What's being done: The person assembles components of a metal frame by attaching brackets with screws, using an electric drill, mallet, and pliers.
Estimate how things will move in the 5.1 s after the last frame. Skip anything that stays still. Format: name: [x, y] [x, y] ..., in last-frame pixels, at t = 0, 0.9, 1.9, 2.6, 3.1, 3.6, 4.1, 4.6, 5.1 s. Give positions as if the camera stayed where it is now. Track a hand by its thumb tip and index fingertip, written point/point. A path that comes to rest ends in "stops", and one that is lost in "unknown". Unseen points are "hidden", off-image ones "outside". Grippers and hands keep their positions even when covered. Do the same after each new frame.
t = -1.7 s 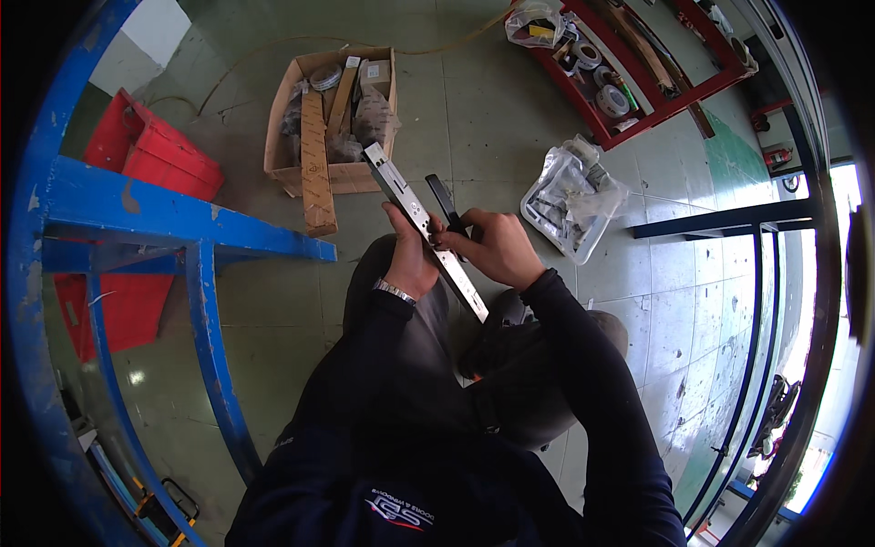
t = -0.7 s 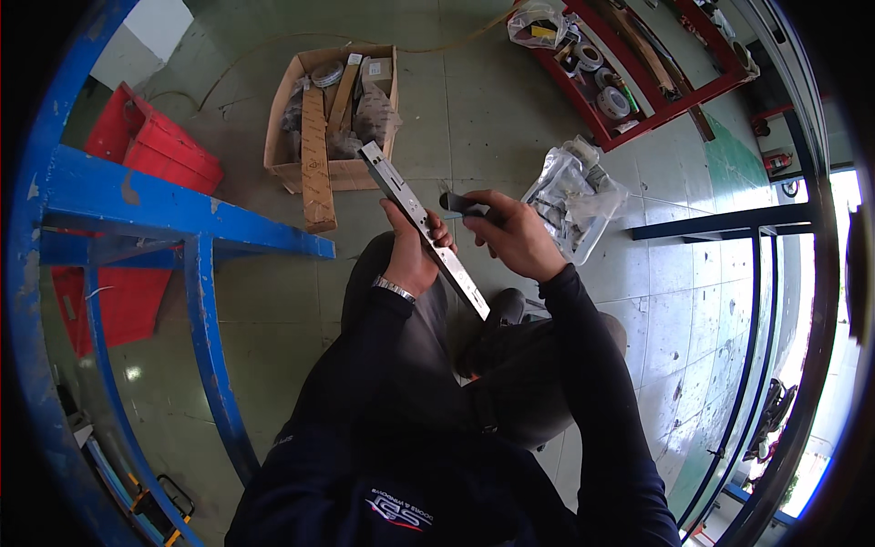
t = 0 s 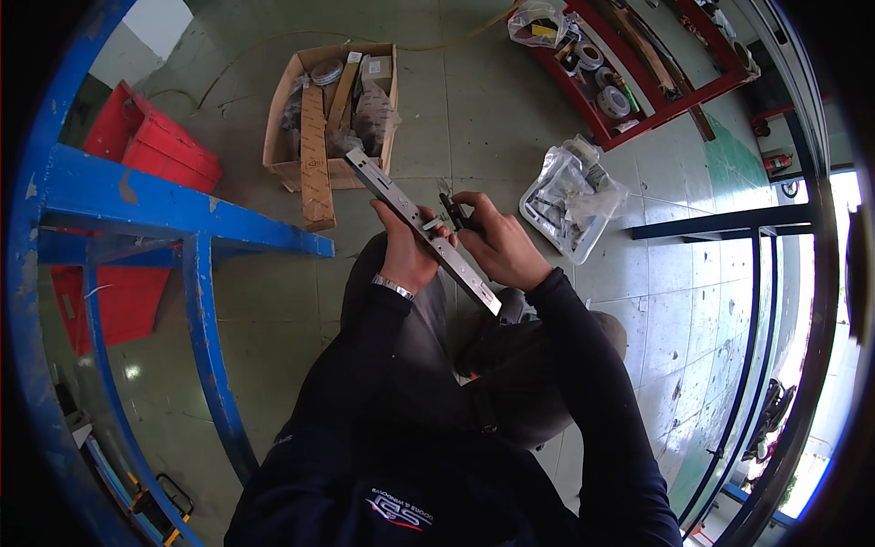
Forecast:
black lever handle with spindle: [457, 215] [451, 225] [452, 226] [470, 245] [462, 247] [453, 245] [452, 216] [458, 204] [449, 244]
right hand: [466, 235]/[461, 203] [458, 242]/[452, 220] [461, 237]/[464, 223] [463, 230]/[467, 219] [465, 230]/[457, 224] [463, 247]/[455, 226] [455, 234]/[467, 220] [456, 231]/[476, 229] [458, 249]/[461, 229]

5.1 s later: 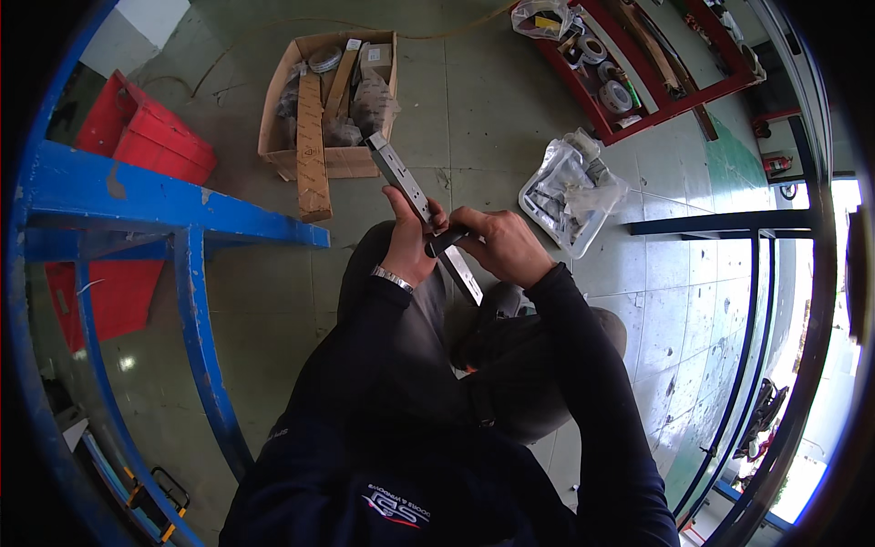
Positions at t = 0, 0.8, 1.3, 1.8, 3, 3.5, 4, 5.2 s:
long silver metal lock bar: [428, 220] [426, 223] [428, 224] [430, 223] [445, 214] [443, 213] [426, 232] [444, 255]
black lever handle with spindle: [450, 238] [460, 219] [459, 217] [500, 215] [486, 193] [478, 195] [498, 210] [469, 236]
left hand: [381, 188]/[433, 209] [376, 190]/[430, 205] [374, 190]/[433, 203] [379, 189]/[429, 202] [434, 194]/[438, 195] [433, 194]/[438, 196] [408, 186]/[421, 197] [399, 185]/[476, 210]
right hand: [458, 242]/[462, 222] [475, 236]/[465, 211] [469, 233]/[465, 209] [504, 195]/[493, 183] [494, 200]/[491, 186] [486, 207]/[485, 187] [496, 192]/[489, 177] [467, 253]/[460, 217]

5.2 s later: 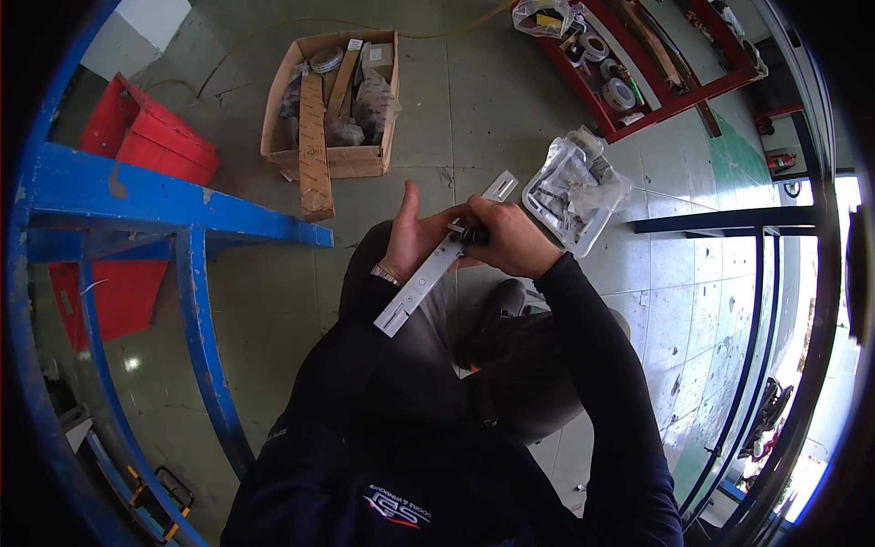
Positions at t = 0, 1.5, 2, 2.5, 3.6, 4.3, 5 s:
long silver metal lock bar: [447, 253] [448, 207] [433, 191] [573, 75] [478, 241] [475, 247] [473, 251]
black lever handle with spindle: [472, 234] [506, 196] [576, 147] [559, 137] [514, 228] [512, 239] [505, 244]
left hand: [401, 183]/[479, 208] [462, 213]/[462, 199] [443, 201]/[440, 188] [538, 80]/[566, 77] [479, 227]/[487, 246] [484, 225]/[488, 251] [485, 231]/[498, 245]
right hand: [469, 250]/[462, 215] [488, 209]/[498, 191] [558, 149]/[565, 148] [544, 135]/[549, 138] [514, 243]/[505, 221] [515, 255]/[503, 232] [512, 258]/[499, 236]

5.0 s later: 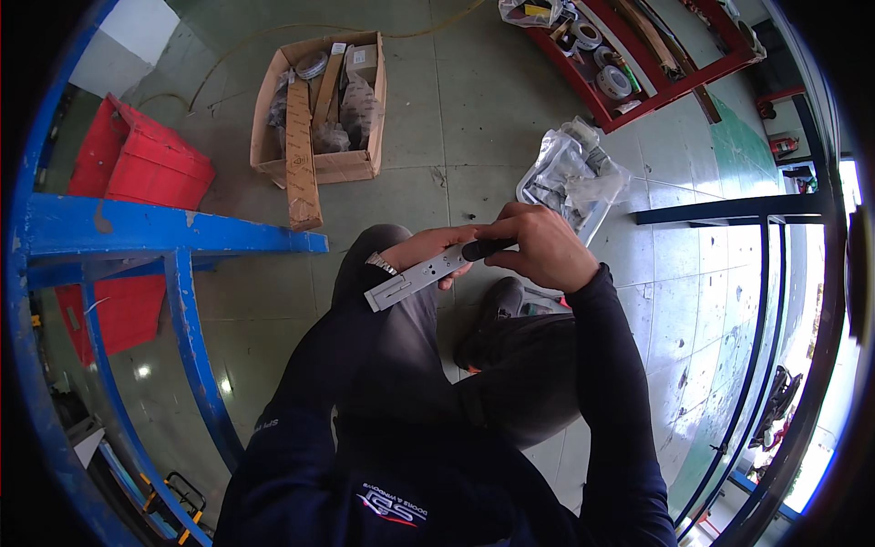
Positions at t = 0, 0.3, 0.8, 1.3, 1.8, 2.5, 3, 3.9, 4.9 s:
long silver metal lock bar: [459, 254] [452, 243] [453, 245] [458, 256] [457, 257] [459, 255] [463, 240] [472, 243] [446, 226]
black lever handle with spindle: [488, 248] [477, 223] [482, 235] [488, 248] [489, 246] [508, 218] [504, 252] [490, 250] [470, 227]
left hand: [470, 234]/[485, 248] [459, 219]/[481, 222] [460, 218]/[483, 216] [469, 236]/[489, 229] [472, 229]/[489, 221] [472, 226]/[488, 215] [469, 207]/[485, 199] [477, 211]/[486, 198] [447, 191]/[467, 201]
right hand: [495, 262]/[482, 240] [475, 234]/[477, 213] [493, 251]/[478, 224] [506, 257]/[484, 242] [505, 258]/[488, 240] [520, 241]/[513, 214] [500, 230]/[514, 229] [477, 245]/[509, 229] [455, 242]/[481, 212]

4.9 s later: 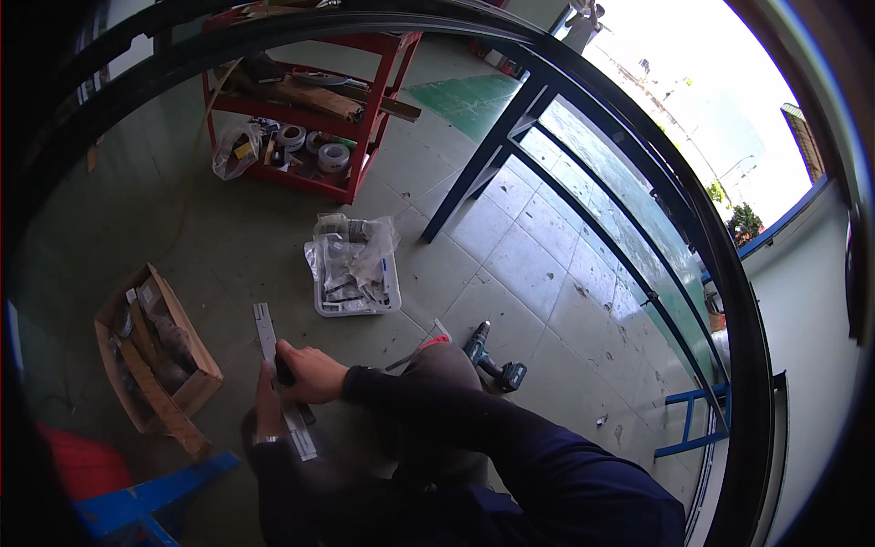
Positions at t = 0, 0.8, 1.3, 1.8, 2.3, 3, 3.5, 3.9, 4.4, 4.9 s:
long silver metal lock bar: [282, 383] [278, 380] [278, 382] [286, 382] [298, 362] [254, 281] [245, 270] [258, 264] [225, 286] [206, 282]
black lever handle with spindle: [287, 375] [283, 369] [282, 371] [291, 374] [317, 360] [278, 252] [267, 232] [287, 229] [325, 239] [289, 286]
left hand: [260, 360]/[281, 353] [260, 361]/[280, 354] [259, 361]/[275, 354] [267, 363]/[291, 359] [283, 344]/[295, 334] [267, 255]/[241, 236] [253, 242]/[229, 233] [265, 240]/[243, 225] [245, 253]/[226, 247] [226, 256]/[207, 248]
right hand: [287, 393]/[286, 358] [280, 379]/[284, 353] [281, 387]/[281, 357] [289, 392]/[290, 360] [309, 345]/[321, 332] [258, 227]/[270, 230] [248, 205]/[255, 212] [271, 199]/[277, 202] [318, 221]/[319, 226] [291, 272]/[286, 268]

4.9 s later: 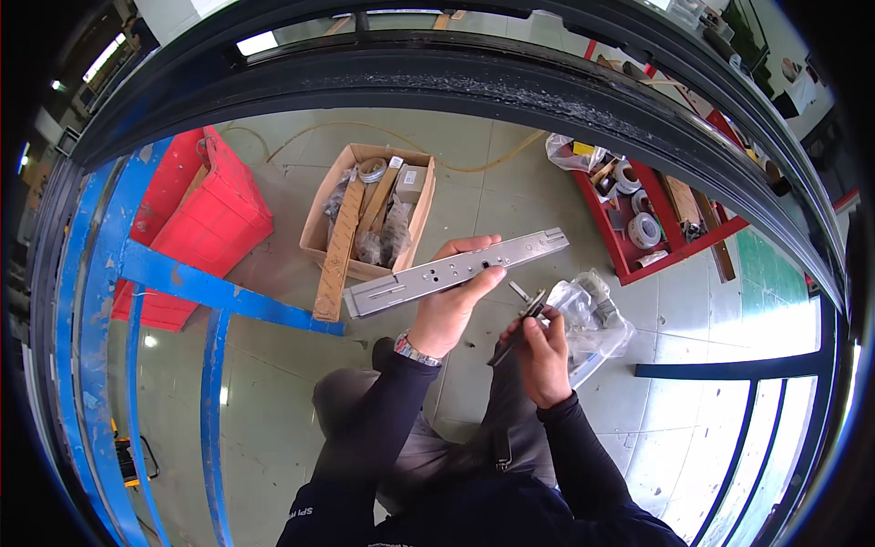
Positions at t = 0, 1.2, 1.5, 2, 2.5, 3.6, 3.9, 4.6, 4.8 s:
long silver metal lock bar: [462, 269] [480, 265] [466, 260] [472, 271] [489, 270] [489, 277] [495, 277] [503, 285] [491, 295]
black lever handle with spindle: [518, 327] [502, 324] [495, 321] [552, 259] [541, 252] [527, 256] [525, 244] [517, 233] [519, 243]
left hand: [498, 271]/[489, 244] [511, 275]/[511, 245] [481, 263]/[480, 239] [504, 287]/[498, 258] [521, 290]/[514, 261] [537, 302]/[526, 283] [539, 304]/[527, 285] [496, 267]/[523, 280] [453, 252]/[509, 282]
right hand: [531, 321]/[532, 311] [529, 314]/[519, 298] [520, 315]/[512, 298] [562, 278]/[556, 246] [564, 270]/[547, 243] [536, 299]/[567, 268] [530, 281]/[574, 270] [529, 270]/[536, 245] [521, 285]/[529, 255]

